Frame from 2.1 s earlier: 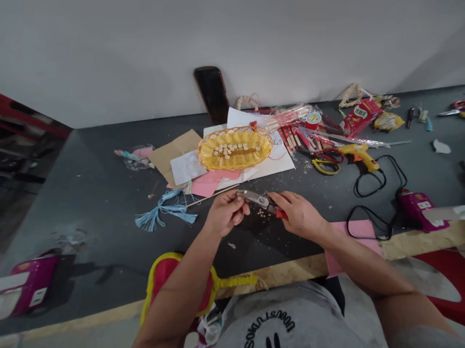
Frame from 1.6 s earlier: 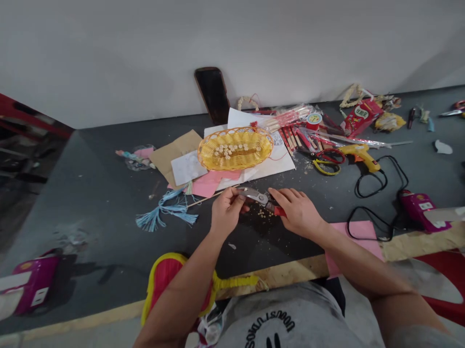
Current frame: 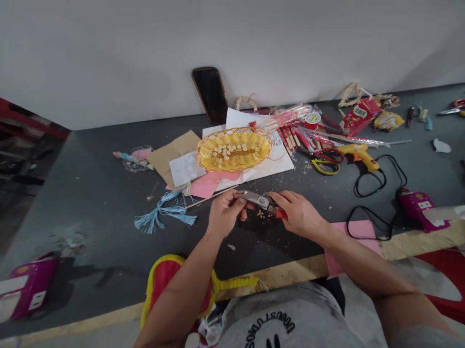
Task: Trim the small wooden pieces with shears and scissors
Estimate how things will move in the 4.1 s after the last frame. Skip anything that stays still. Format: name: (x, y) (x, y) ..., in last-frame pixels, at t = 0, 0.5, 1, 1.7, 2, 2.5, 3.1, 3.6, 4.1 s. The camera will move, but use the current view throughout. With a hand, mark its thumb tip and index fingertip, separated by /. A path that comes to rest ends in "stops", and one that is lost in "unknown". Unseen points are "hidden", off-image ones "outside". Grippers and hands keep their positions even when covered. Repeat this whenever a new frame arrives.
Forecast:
red-handled pruning shears: (269, 205) (268, 205) (269, 207) (277, 192) (286, 184) (288, 186) (288, 186) (287, 187) (312, 173)
small wooden piece: (238, 193) (238, 194) (239, 198) (246, 194) (247, 194) (248, 194) (247, 192) (244, 189) (242, 186)
left hand: (249, 197)/(247, 202) (249, 198)/(243, 203) (247, 204)/(242, 205) (252, 195)/(249, 198) (251, 194)/(248, 197) (251, 194)/(248, 197) (250, 193)/(248, 196) (246, 189)/(247, 192) (246, 189)/(245, 190)
right hand: (281, 211)/(268, 195) (281, 211)/(267, 192) (282, 213)/(267, 199) (281, 199)/(278, 183) (293, 183)/(292, 173) (305, 144)/(303, 147) (272, 201)/(268, 203) (292, 196)/(292, 188) (302, 193)/(303, 189)

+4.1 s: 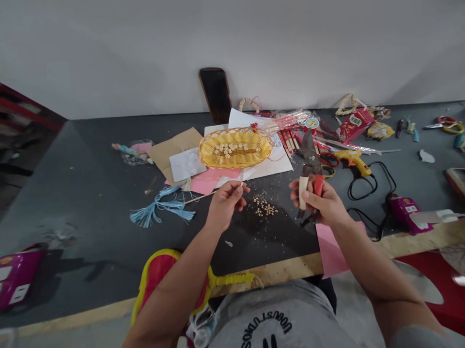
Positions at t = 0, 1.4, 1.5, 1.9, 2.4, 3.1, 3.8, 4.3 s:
red-handled pruning shears: (311, 172) (265, 196) (265, 197) (265, 197) (266, 200) stops
left hand: (246, 187)/(244, 188) (245, 187)/(243, 192) (245, 187)/(243, 191) (245, 187)/(243, 192) (245, 191)/(245, 193) (248, 195)/(243, 198) (250, 193)/(247, 193) (248, 194)/(248, 198)
right hand: (300, 192)/(301, 189) (278, 205)/(269, 198) (278, 205)/(269, 199) (277, 205)/(269, 199) (279, 207)/(269, 190) stops

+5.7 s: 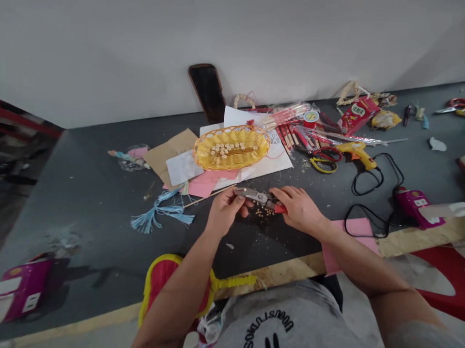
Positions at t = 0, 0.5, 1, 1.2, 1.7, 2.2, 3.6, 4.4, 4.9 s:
red-handled pruning shears: (267, 201) (267, 201) (268, 198) (269, 194) (272, 190) (285, 186) (285, 186) (281, 185) (305, 179)
left hand: (249, 195)/(247, 197) (246, 197)/(245, 201) (250, 195)/(248, 200) (249, 193)/(247, 198) (250, 193)/(247, 197) (248, 192)/(246, 196) (244, 192)/(245, 198) (245, 189)/(248, 187) (246, 189)/(245, 186)
right hand: (283, 207)/(269, 192) (284, 206)/(269, 189) (281, 204)/(270, 191) (282, 202)/(271, 188) (277, 197)/(278, 187) (309, 138)/(307, 134) (324, 98)/(329, 101) (286, 193)/(284, 184) (301, 190)/(301, 187)

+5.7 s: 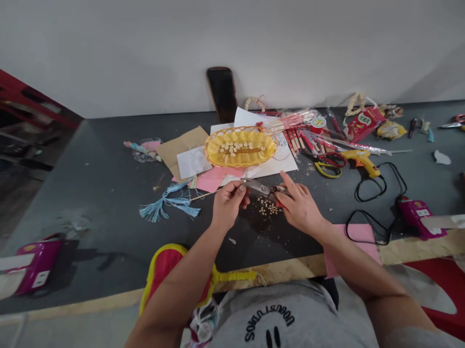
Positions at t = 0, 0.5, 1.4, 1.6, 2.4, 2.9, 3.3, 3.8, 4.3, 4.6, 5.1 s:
red-handled pruning shears: (270, 193) (269, 197) (272, 201) stops
small wooden piece: (243, 184) (243, 186) (243, 189) stops
left hand: (247, 186)/(247, 189) (250, 187)/(249, 191) (253, 192)/(251, 193) (253, 193)/(251, 196) (257, 195)/(250, 198) (253, 195)/(252, 199) (254, 193)/(252, 195) (254, 197)/(249, 202) (254, 193)/(251, 196) (254, 198)/(248, 201) (254, 195)/(252, 199)

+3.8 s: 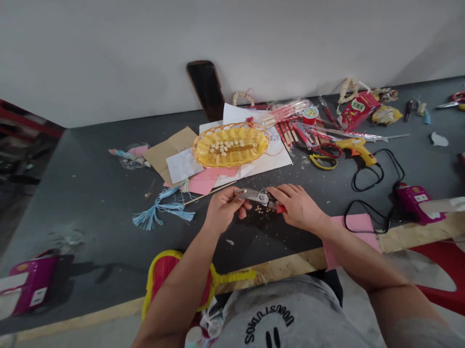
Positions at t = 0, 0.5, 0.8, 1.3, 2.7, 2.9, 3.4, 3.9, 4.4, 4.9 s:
red-handled pruning shears: (268, 201) (267, 199) (269, 201) (268, 201) (268, 200) (268, 200) (267, 199) (269, 202) (269, 200) (278, 186)
small wooden piece: (238, 193) (237, 191) (239, 194) (238, 191) (239, 192) (240, 191) (238, 189) (241, 195) (240, 190) (239, 184)
left hand: (247, 197)/(244, 202) (247, 193)/(245, 196) (247, 197)/(243, 201) (247, 194)/(246, 198) (250, 195)/(249, 198) (250, 193)/(249, 196) (248, 192)/(245, 194) (248, 200)/(239, 202) (249, 193)/(246, 198) (244, 186)/(242, 189)
right hand: (281, 205)/(266, 191) (280, 202)/(267, 186) (282, 204)/(267, 189) (283, 206)/(268, 192) (280, 204)/(267, 190) (281, 204)/(269, 192) (280, 204)/(267, 187) (283, 206)/(265, 190) (281, 207)/(269, 194) (284, 192)/(276, 181)

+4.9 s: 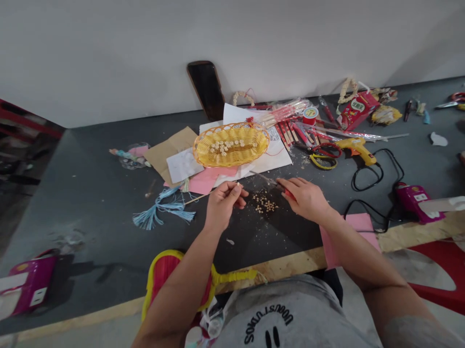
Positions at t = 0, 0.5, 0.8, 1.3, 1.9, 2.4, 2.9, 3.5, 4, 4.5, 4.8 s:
red-handled pruning shears: (278, 186) (301, 178) (298, 181) (304, 165) (288, 181) (268, 195) (267, 196) (269, 199) (271, 201) stops
small wooden piece: (239, 184) (241, 184) (241, 183) (241, 183) (239, 184) (239, 185) (240, 187) (241, 188) (244, 190) (242, 195) (244, 191)
left hand: (245, 186)/(243, 189) (245, 186)/(244, 188) (245, 186)/(243, 188) (245, 185)/(245, 186) (244, 185)/(244, 185) (244, 186)/(244, 191) (245, 188)/(244, 194) (248, 190)/(247, 196) (250, 192)/(249, 199) (250, 197)/(244, 205) (251, 193)/(247, 201)
right hand: (284, 192)/(276, 181) (307, 183)/(299, 175) (307, 186)/(296, 178) (302, 178)/(301, 173) (285, 193)/(286, 193) (278, 201)/(275, 201) (279, 203)/(273, 203) (274, 207)/(272, 189) (282, 206)/(275, 198) (282, 206)/(272, 198) (285, 204)/(276, 199)

